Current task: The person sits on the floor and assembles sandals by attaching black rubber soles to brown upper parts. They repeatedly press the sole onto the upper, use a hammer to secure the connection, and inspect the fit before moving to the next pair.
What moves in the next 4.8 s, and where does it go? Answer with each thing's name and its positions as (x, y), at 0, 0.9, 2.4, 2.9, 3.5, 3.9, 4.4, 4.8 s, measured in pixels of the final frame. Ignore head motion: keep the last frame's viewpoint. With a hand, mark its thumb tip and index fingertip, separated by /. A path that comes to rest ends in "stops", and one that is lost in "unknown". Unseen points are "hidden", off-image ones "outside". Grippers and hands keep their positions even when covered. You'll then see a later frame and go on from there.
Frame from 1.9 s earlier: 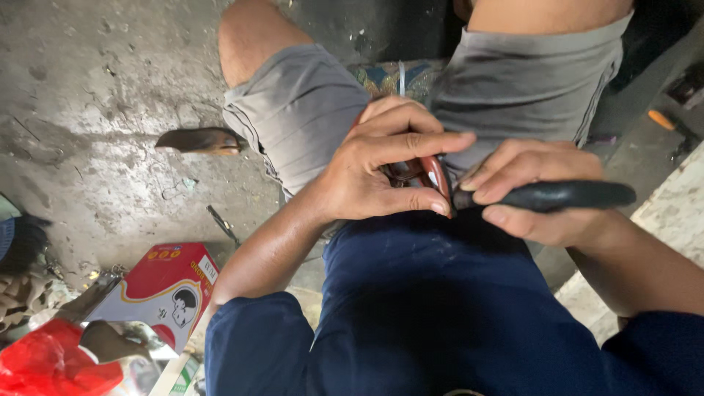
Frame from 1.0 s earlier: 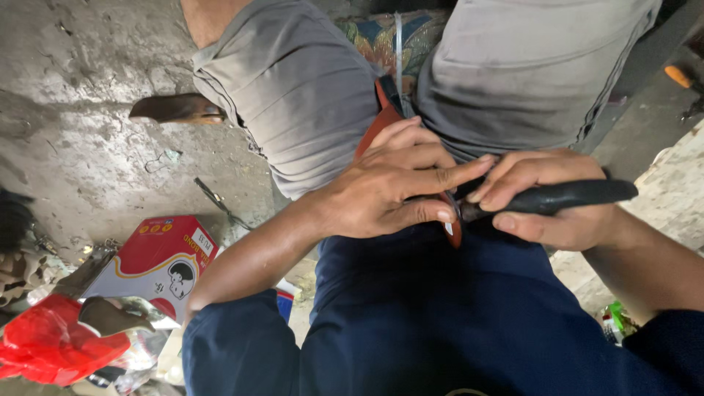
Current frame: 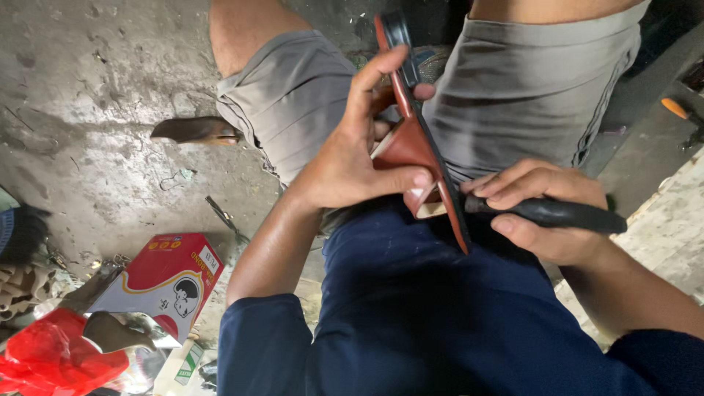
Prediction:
brown sandal with black sole: (420, 137) (458, 148) (407, 107) (384, 112) (540, 68) (541, 69) (539, 75) (543, 76)
black-handled hammer: (539, 212) (578, 178) (527, 174) stops
left hand: (426, 183)/(393, 58) (457, 216)/(440, 73) (382, 131)/(235, 65) (393, 142)/(214, 109) (457, 130)/outside (408, 83)/(414, 41) (477, 111)/(481, 54) (486, 105)/(480, 67)
right hand: (494, 218)/(493, 200) (512, 195)/(513, 173) (526, 188)/(574, 115) (541, 150)/(521, 122) (651, 102)/(683, 57) (650, 105)/(684, 69) (638, 107)/(662, 76) (634, 113)/(665, 78)

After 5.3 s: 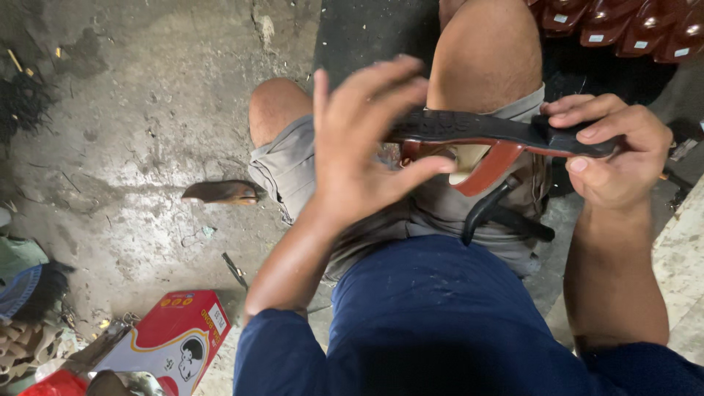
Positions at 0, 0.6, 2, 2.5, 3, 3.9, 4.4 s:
brown sandal with black sole: (495, 134) (485, 132) (508, 148) (528, 148) (455, 131) (422, 197) (510, 33)
left hand: (445, 164)/(418, 98) (437, 165)/(400, 113) (419, 144)/(425, 118) (409, 157)/(428, 96) (322, 158)/(366, 57) (381, 115)/(427, 140) (277, 114)/(261, 102)
right hand: (566, 162)/(585, 136) (574, 153)/(592, 129) (614, 139)/(602, 117) (628, 116)/(585, 118) (587, 125)/(537, 116) (500, 166)/(487, 154) (506, 52)/(499, 46)

